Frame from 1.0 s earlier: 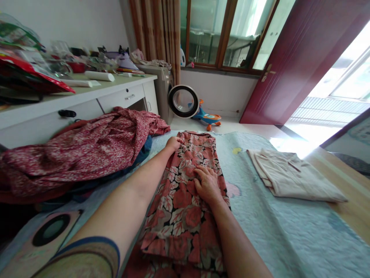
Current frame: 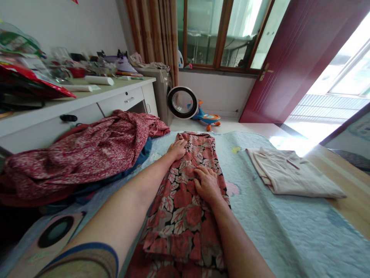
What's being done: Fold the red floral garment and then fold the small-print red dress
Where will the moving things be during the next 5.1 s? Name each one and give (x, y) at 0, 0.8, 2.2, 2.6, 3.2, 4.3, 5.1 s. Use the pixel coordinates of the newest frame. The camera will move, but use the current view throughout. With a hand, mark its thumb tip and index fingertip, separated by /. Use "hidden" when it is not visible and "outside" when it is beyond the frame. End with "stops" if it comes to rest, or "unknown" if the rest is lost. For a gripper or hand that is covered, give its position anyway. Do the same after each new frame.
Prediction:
red floral garment: (186, 199) (191, 216) (195, 214) (193, 216) (192, 215) (188, 223) (188, 230)
left hand: (186, 149)/(188, 143) (187, 217)/(190, 197) (188, 261)/(197, 250) (186, 261)/(193, 256) (188, 270)/(194, 261) outside outside/(129, 273)
right hand: (196, 179)/(192, 172) (198, 178)/(194, 170) (209, 261)/(201, 251) (208, 263)/(201, 253) outside/(201, 260) outside outside

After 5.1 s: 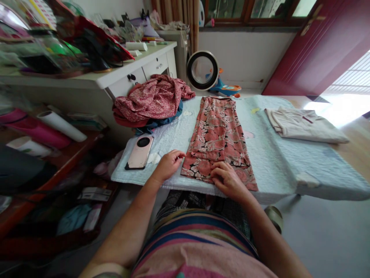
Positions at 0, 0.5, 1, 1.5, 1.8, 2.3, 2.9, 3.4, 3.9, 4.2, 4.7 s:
left hand: (181, 160)/(186, 158) (183, 168)/(186, 164) (182, 170)/(187, 169) (185, 171)/(186, 172) (184, 168)/(187, 172) (184, 165)/(187, 171) (228, 189)/(230, 183) (229, 176)/(229, 180) (229, 183)/(230, 182) (230, 182)/(230, 182) (228, 178)/(228, 181)
right hand: (214, 178)/(211, 178) (214, 178)/(211, 179) (213, 178)/(211, 179) (212, 179)/(210, 176) (212, 178)/(210, 176) (213, 178)/(210, 176) (257, 178)/(253, 178) (263, 192)/(255, 184) (258, 187)/(255, 186) (259, 185)/(255, 187) (256, 188)/(255, 186)

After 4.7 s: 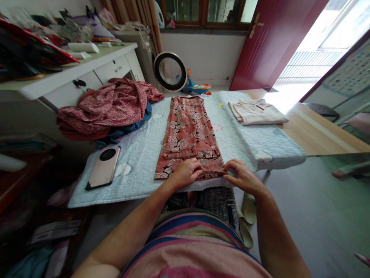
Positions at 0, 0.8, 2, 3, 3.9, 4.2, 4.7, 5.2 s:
left hand: (201, 171)/(202, 174) (201, 174)/(202, 176) (204, 179)/(209, 178) (197, 173)/(203, 159) (198, 174)/(202, 162) (192, 166)/(195, 156) (185, 168)/(187, 159) (186, 182)/(186, 176)
right hand: (225, 175)/(225, 173) (226, 173)/(226, 173) (225, 173)/(223, 175) (215, 149)/(215, 152) (216, 153)/(211, 155) (218, 153)/(213, 155) (216, 152)/(212, 153) (201, 179)/(202, 176)

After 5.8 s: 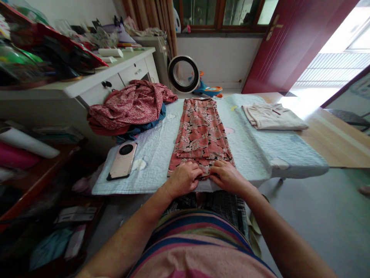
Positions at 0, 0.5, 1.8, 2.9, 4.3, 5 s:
left hand: (197, 180)/(201, 177) (198, 181)/(202, 177) (197, 182)/(200, 179) (196, 178)/(199, 176) (196, 174)/(201, 171) (194, 168)/(199, 166)
right hand: (210, 176)/(211, 177) (205, 175)/(204, 178) (211, 178)/(210, 180) (223, 179)/(218, 175) (234, 173)/(228, 172) (231, 173)/(225, 167)

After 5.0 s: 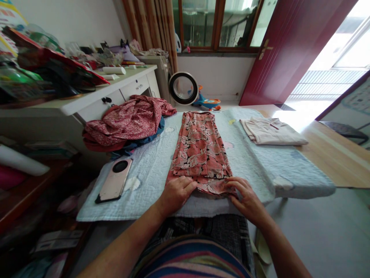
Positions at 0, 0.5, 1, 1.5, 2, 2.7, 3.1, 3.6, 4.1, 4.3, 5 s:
red floral garment: (200, 151) (199, 148) (201, 142) (200, 137) stops
left hand: (192, 189)/(197, 186) (195, 184)/(197, 187) (195, 165)/(195, 167) (196, 132)/(202, 135) (197, 125)/(197, 127) (190, 130)/(194, 127) (204, 153)/(205, 142) (191, 135)/(195, 131) (196, 130)/(196, 130) (195, 131)/(197, 129) (203, 141)/(203, 134)
right hand: (232, 195)/(225, 188) (233, 181)/(227, 178) (231, 162)/(228, 166) (224, 133)/(222, 135) (216, 127)/(216, 128) (217, 133)/(219, 127) (208, 137)/(207, 132) (203, 139)/(203, 132) (196, 145)/(195, 138) (196, 145)/(195, 138) (210, 138)/(213, 131)

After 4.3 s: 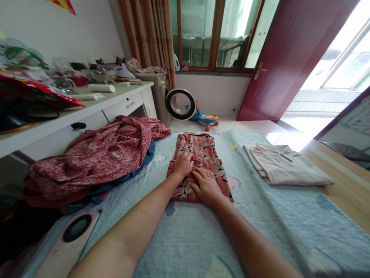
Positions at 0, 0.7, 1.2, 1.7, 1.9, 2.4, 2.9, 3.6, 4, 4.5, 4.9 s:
left hand: (192, 161)/(193, 159) (202, 176)/(202, 166) stops
right hand: (192, 185)/(191, 172) (211, 172)/(213, 162) (210, 172)/(212, 162) (219, 164)/(221, 167) (217, 162)/(217, 164) (220, 160)/(221, 162) (217, 160)/(219, 162) (220, 157)/(222, 157) (219, 161)/(221, 161) (215, 165)/(210, 162) (214, 167)/(212, 164)

